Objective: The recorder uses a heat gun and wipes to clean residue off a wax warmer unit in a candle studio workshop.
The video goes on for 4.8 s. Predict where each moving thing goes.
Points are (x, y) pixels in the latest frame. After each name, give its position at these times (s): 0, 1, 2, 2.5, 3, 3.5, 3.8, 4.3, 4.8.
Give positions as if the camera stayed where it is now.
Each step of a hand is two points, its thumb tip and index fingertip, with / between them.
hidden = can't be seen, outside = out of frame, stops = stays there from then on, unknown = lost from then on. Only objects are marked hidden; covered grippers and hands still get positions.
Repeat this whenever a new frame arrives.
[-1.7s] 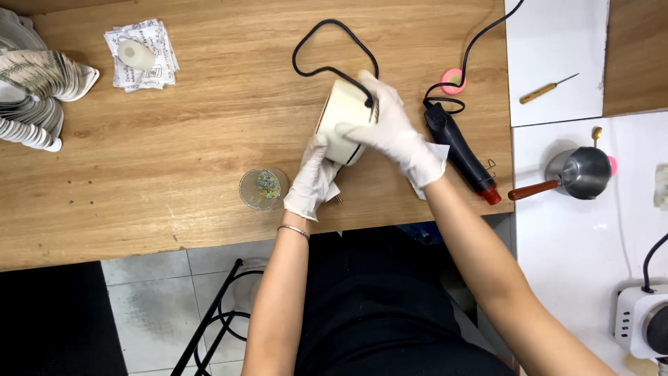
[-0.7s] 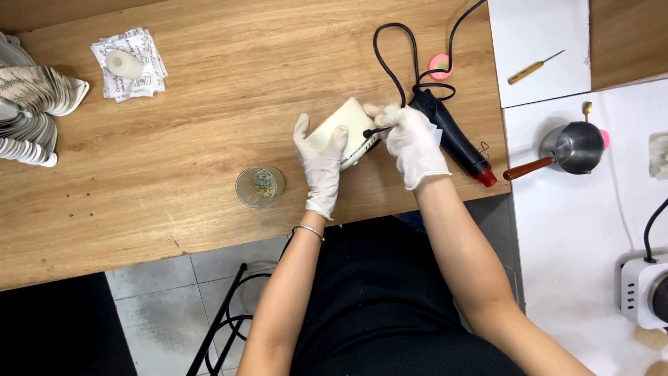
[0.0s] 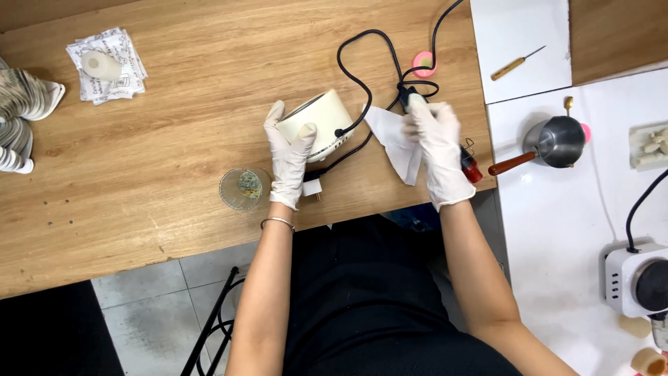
cream wax warmer with cord: (316, 125) (329, 116) (327, 119) (325, 113) (322, 126) stops
black heat gun with red nozzle: (438, 134) (480, 53) (353, 67) (369, 71) (401, 54) (420, 65) (415, 67) (397, 60) (376, 65)
left hand: (313, 128)/(279, 105) (356, 139)/(273, 90) (354, 135)/(271, 96) (352, 134)/(266, 91) (347, 151)/(280, 99) (348, 152)/(276, 97) (348, 150)/(272, 98) (347, 148)/(276, 95) (348, 146)/(280, 91)
right hand: (410, 98)/(407, 115) (506, 4)/(529, 2) (328, 39)/(362, 16) (374, 14)/(393, 7) (419, 8)/(423, 16) (445, 44)/(443, 50) (446, 63)/(442, 68) (432, 21)/(424, 26) (385, 17)/(389, 22)

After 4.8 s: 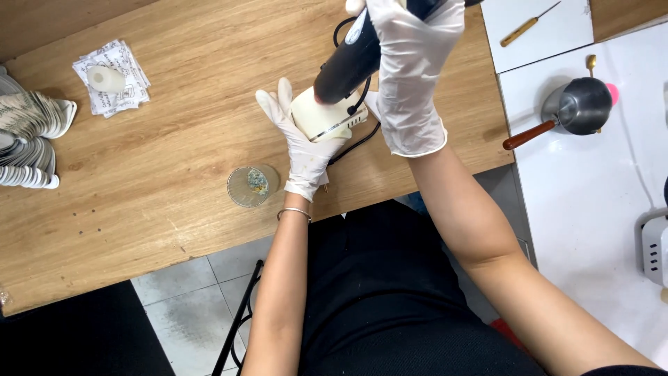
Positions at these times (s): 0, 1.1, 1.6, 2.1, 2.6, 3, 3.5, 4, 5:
cream wax warmer with cord: (326, 113) (329, 104) (329, 104) (329, 104) (329, 104) (331, 106) (335, 96) (323, 88) (337, 91)
black heat gun with red nozzle: (365, 44) (342, 52) (475, 12) (479, 85) (472, 82) (454, 85) (453, 107) stops
white wipe: (374, 104) (374, 104) (374, 104) (374, 104) (374, 104) (374, 104) (392, 97) (346, 66) (414, 112)
left hand: (353, 133)/(277, 83) (343, 156)/(255, 113) (341, 151)/(266, 107) (353, 142)/(268, 98) (349, 136)/(282, 95) (348, 134)/(279, 94) (350, 128)/(277, 75) (336, 106)/(299, 79) (346, 120)/(277, 84)
right hand: outside (349, 4)/(343, 32) outside (462, 17)/(486, 22) (438, 43)/(465, 40) (448, 41)/(450, 60) (404, 118)/(392, 97) (292, 89)/(333, 45) (425, 109)/(421, 103)

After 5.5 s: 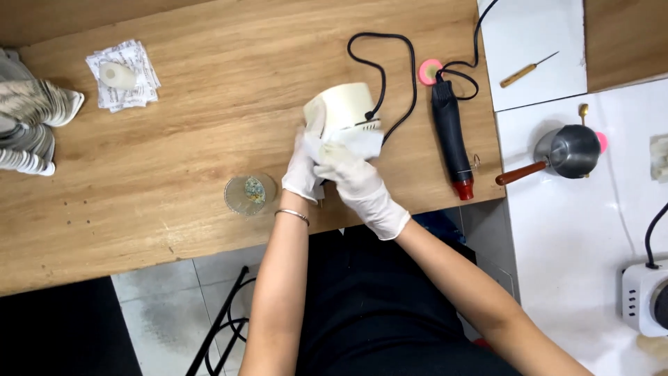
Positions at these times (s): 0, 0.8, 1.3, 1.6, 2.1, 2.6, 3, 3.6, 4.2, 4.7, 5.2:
cream wax warmer with cord: (342, 113) (353, 103) (345, 87) (339, 99) (373, 132) (365, 132) stops
black heat gun with red nozzle: (451, 138) (451, 138) (451, 138) (451, 138) (451, 138) (451, 138) (470, 116) (466, 108) (482, 120) (478, 122) (438, 129)
white wipe: (351, 143) (391, 110) (375, 125) (387, 137) (404, 154) (418, 167) stops
left hand: (315, 94)/(322, 101) (295, 100)/(294, 107) (351, 116)/(298, 90) (365, 119)/(307, 95) (410, 156)/(362, 122) (406, 162)/(347, 123) (389, 170)/(319, 135) (379, 171)/(314, 127) (359, 180)/(318, 135) (355, 179)/(333, 142) (352, 182)/(327, 140)
right hand: (326, 170)/(319, 154) (381, 94)/(372, 94) (387, 105)/(374, 101) (363, 142)/(359, 121) (410, 149)/(402, 145) (472, 92)/(461, 128) (469, 49)/(483, 54) (498, 77)/(502, 36) (536, 102)/(541, 57) (541, 104)/(538, 63) (470, 109)/(478, 65)

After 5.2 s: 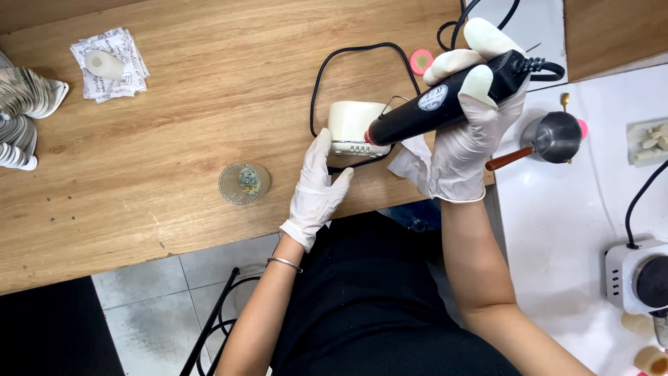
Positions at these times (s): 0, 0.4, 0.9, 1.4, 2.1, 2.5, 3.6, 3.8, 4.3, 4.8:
black heat gun with red nozzle: (438, 107) (421, 92) (448, 88) (388, 68) (393, 70) (421, 76) (357, 102) (375, 107) (443, 121) (465, 137)
left hand: (351, 172)/(325, 131) (345, 172)/(325, 136) (344, 177)/(338, 137) (336, 180)/(329, 141) (333, 181)/(331, 143) (335, 184)/(329, 150) (336, 190)/(323, 184) (338, 190)/(326, 184) (341, 196)/(329, 188) (338, 197)/(328, 187)
right hand: (471, 80)/(476, 41) (442, 62)/(458, 27) (478, 58)/(501, 24) (396, 24)/(421, 3) (393, 32)/(415, 16) (437, 33)/(461, 26) (339, 75)/(366, 34) (368, 80)/(396, 44) (461, 86)/(483, 72) (511, 113)/(532, 82)

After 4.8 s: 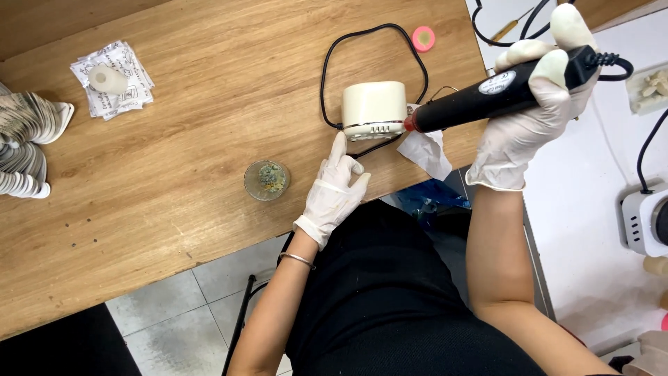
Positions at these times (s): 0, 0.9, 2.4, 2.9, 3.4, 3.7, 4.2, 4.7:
black heat gun with red nozzle: (495, 96) (453, 92) (482, 45) (444, 61) (449, 72) (461, 59) stops
white wipe: (425, 150) (425, 150) (425, 150) (425, 150) (425, 150) (413, 135) (390, 78) (406, 89)
left hand: (367, 178)/(355, 170) (365, 184)/(354, 182) (375, 167)/(323, 115) (398, 141)/(342, 77) (410, 142)/(353, 77) (400, 141)/(356, 68) (394, 118)/(350, 67) (392, 115)/(356, 64)
right hand: (549, 61)/(563, 29) (490, 58)/(505, 28) outside (432, 10)/(449, 4) (452, 11)/(453, 18) (430, 102)/(430, 112) (398, 93)/(406, 68) (390, 115)/(411, 80)

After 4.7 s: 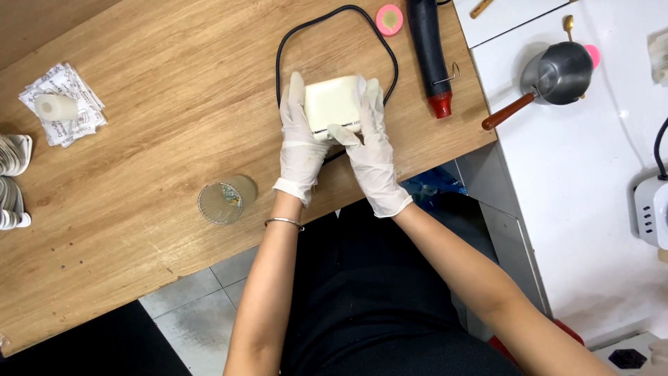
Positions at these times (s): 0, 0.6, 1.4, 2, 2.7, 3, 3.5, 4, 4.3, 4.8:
cream wax warmer with cord: (334, 109) (338, 107) (344, 104) (343, 110) (346, 105) (351, 90) (349, 100) (365, 105) (370, 117) (377, 101)
white wipe: (360, 92) (340, 123) (306, 105) (366, 100) (339, 121) (326, 91) (312, 94) (336, 97) (347, 117) (341, 76)
left hand: (345, 125)/(293, 74) (328, 112)/(298, 76) (309, 117)/(291, 90) (360, 132)/(305, 82) (347, 157)/(280, 118) (363, 95)/(327, 63) (318, 100)/(313, 80) (366, 119)/(336, 90) (372, 136)/(347, 107) (368, 96)/(350, 64)
right hand: (339, 128)/(360, 85) (333, 147)/(323, 125) (295, 134)/(285, 104) (359, 121)/(376, 94) (404, 80)/(407, 56) (373, 69)/(375, 54) (384, 72)/(382, 63) (411, 79)/(394, 69) (415, 85)/(406, 70) (387, 89)/(439, 62)

